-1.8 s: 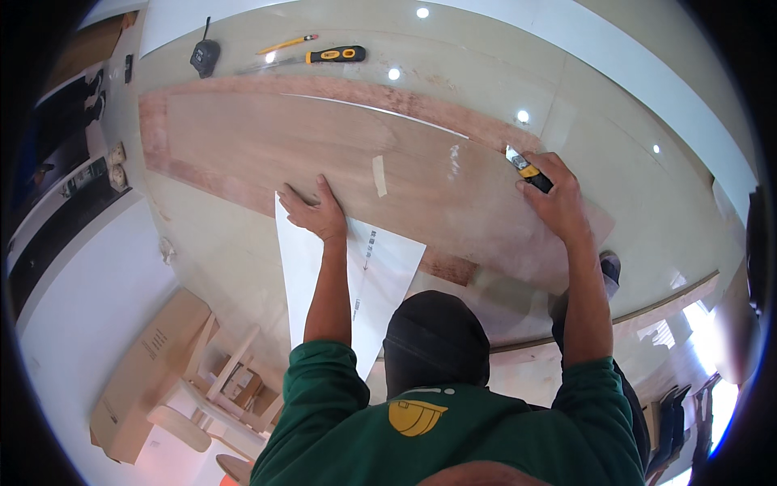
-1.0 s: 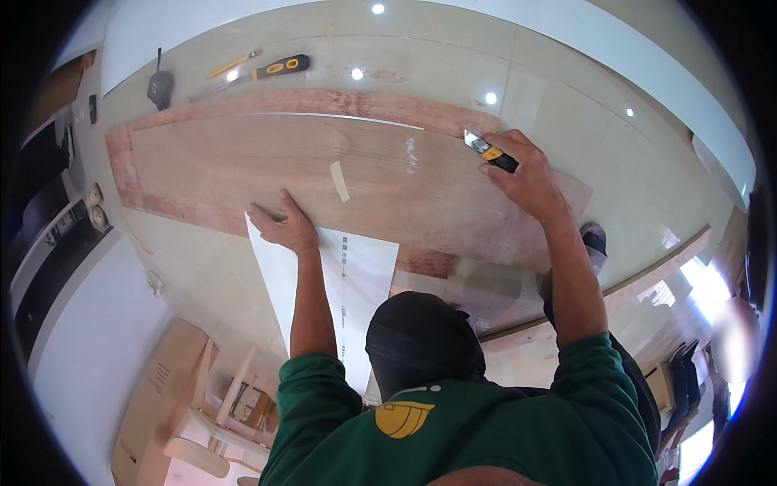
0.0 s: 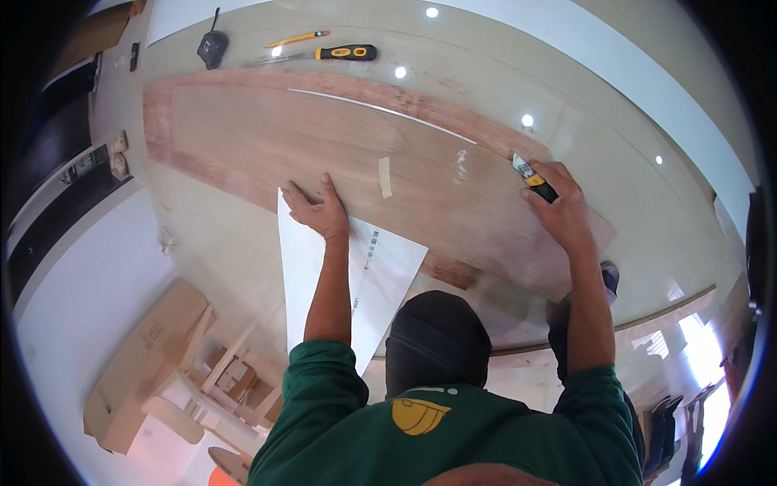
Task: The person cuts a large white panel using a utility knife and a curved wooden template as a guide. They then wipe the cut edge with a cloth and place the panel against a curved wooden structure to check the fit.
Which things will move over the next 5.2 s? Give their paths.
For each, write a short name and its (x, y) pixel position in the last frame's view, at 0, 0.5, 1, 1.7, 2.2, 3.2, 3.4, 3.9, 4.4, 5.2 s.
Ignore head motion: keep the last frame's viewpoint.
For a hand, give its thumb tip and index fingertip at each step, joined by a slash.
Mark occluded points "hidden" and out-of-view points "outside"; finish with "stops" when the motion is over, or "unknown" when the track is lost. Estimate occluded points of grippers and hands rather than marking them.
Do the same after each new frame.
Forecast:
left hand: (327, 176)/(289, 185) (326, 175)/(289, 184) (327, 170)/(306, 166) (349, 131)/(317, 135) (351, 127)/(318, 136) (327, 181)/(296, 187) (326, 182)/(295, 188) (330, 182)/(297, 187) (332, 181)/(298, 189) (330, 146)/(302, 141)

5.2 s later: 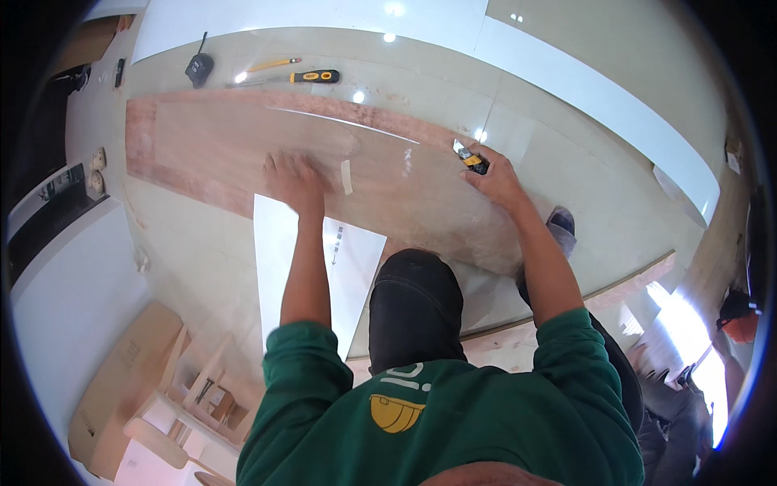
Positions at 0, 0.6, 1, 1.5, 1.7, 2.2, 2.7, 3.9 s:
yellow and black utility knife: (471, 158) (521, 91) (332, 113) (293, 110) (292, 111) (304, 115) (387, 138) (299, 111)
left hand: (300, 156)/(276, 152) (314, 130)/(286, 138) (324, 137)/(295, 143) (326, 140)/(295, 142) (324, 138)/(294, 142) (321, 137)/(291, 143) (316, 136)/(288, 142) (324, 139)/(293, 143)
right hand: (466, 175)/(473, 153) (506, 103)/(516, 103) (334, 121)/(345, 112) (299, 115)/(308, 107) (298, 115)/(307, 109) (315, 122)/(320, 114) (393, 145)/(398, 132) (304, 118)/(315, 111)

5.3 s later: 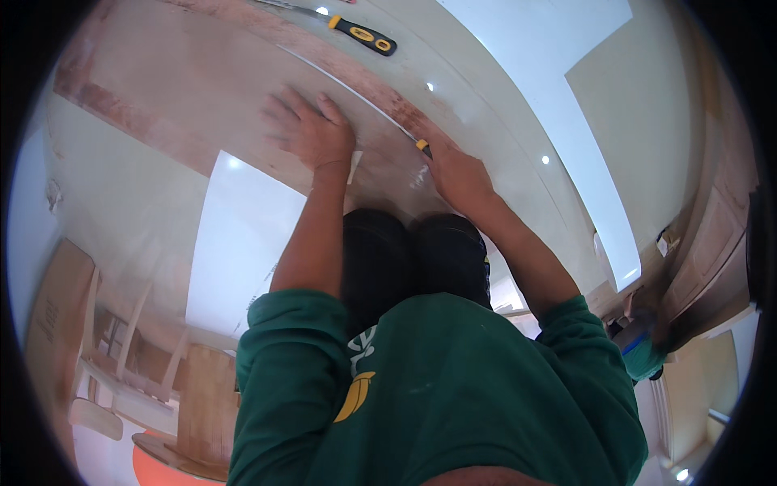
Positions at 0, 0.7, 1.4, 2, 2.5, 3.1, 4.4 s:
yellow and black utility knife: (425, 148) (470, 138) (311, 52) (315, 58) (420, 139) (465, 179) (314, 58)
right hand: (428, 159)/(434, 143) (457, 156)/(469, 151) (311, 62)/(327, 56) (328, 70)/(333, 64) (427, 150)/(431, 137) (469, 191)/(475, 184) (329, 71)/(335, 65)

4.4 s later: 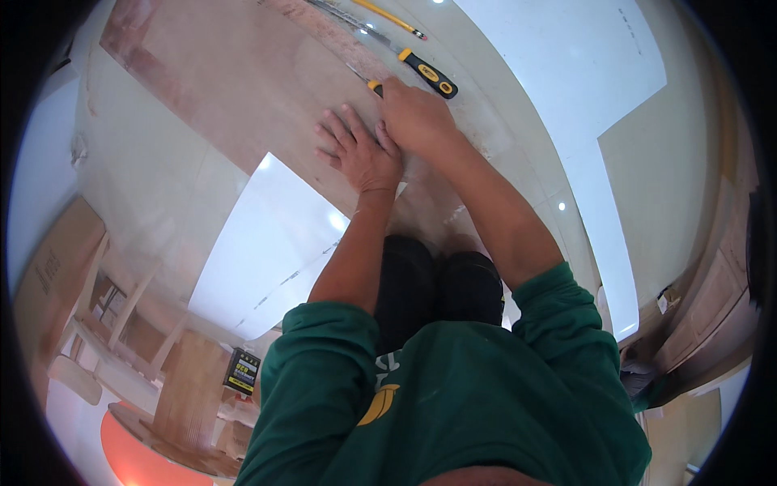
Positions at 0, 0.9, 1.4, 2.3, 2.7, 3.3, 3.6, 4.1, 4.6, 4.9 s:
yellow and black utility knife: (376, 87) (492, 230) (381, 88) (382, 97) (408, 104) (503, 205) (519, 216) stops
wide white laminate panel: (265, 247) (265, 247) (265, 247) (265, 247) (265, 247) (265, 247) (265, 247) (279, 248) (275, 244) (280, 232)
wide plywood template board: (306, 112) (306, 112) (306, 112) (306, 112) (306, 112) (306, 112) (306, 112) (306, 112) (384, 170) (432, 198)
left hand: (385, 126)/(344, 108) (380, 119)/(340, 102) (387, 123)/(342, 106) (384, 127)/(343, 108) (383, 125)/(343, 107) (377, 143)/(351, 117) (332, 260)/(317, 237) (348, 248)/(333, 227) (326, 251)/(327, 232) (272, 320)/(274, 304)
right hand: (391, 105)/(396, 99) (494, 242)/(502, 236) (387, 105)/(400, 99) (392, 113)/(400, 108) (408, 121)/(421, 116) (501, 221)/(511, 203) (521, 315)/(525, 306) (462, 300)/(481, 281) (419, 261)/(412, 243) (481, 284)/(477, 263)

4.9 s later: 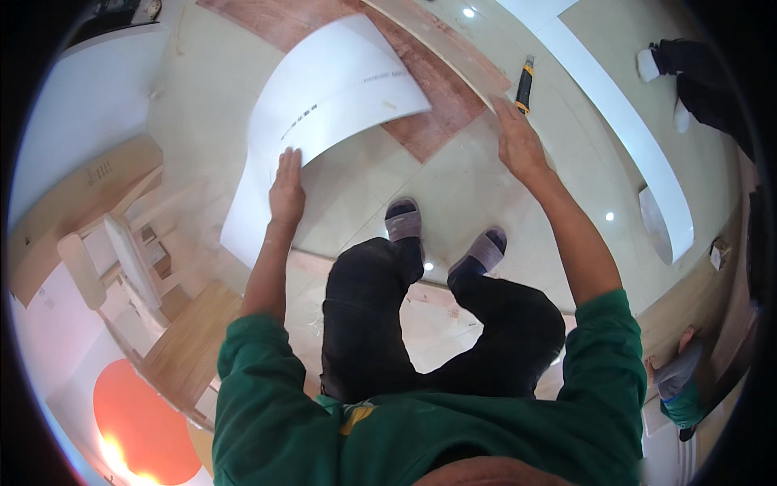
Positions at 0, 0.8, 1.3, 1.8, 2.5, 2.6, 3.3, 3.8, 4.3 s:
wide white laminate panel: (316, 115) (83, 254) hidden outside outside hidden outside outside outside
wide plywood template board: (437, 46) (523, 75) stops
right hand: (504, 134)/(491, 101) (482, 399)/(537, 323) outside outside unknown

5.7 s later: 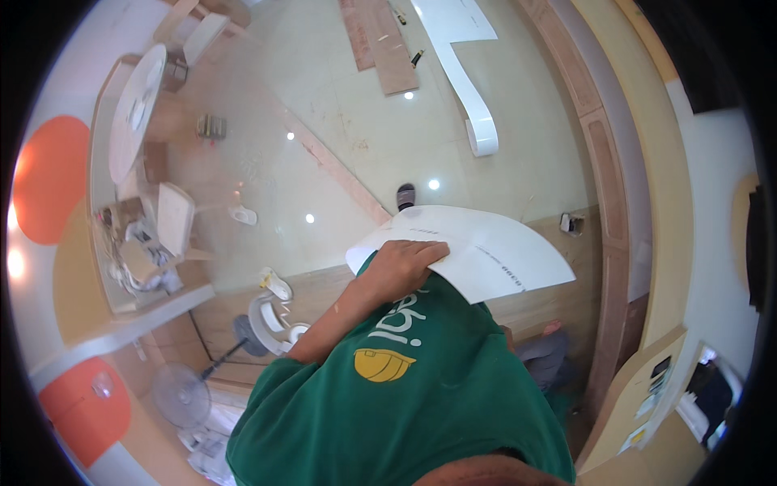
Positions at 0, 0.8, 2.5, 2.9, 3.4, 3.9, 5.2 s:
wide white laminate panel: (467, 249) (417, 212) outside outside outside outside outside
left hand: (418, 280)/(440, 261) (357, 316)/(350, 295) (176, 8)/(176, 13) outside outside outside outside
right hand: (490, 331)/(490, 331) (518, 252)/(519, 253) (405, 207)/(407, 214) (385, 70)/(387, 77) (378, 40)/(378, 48) outside outside

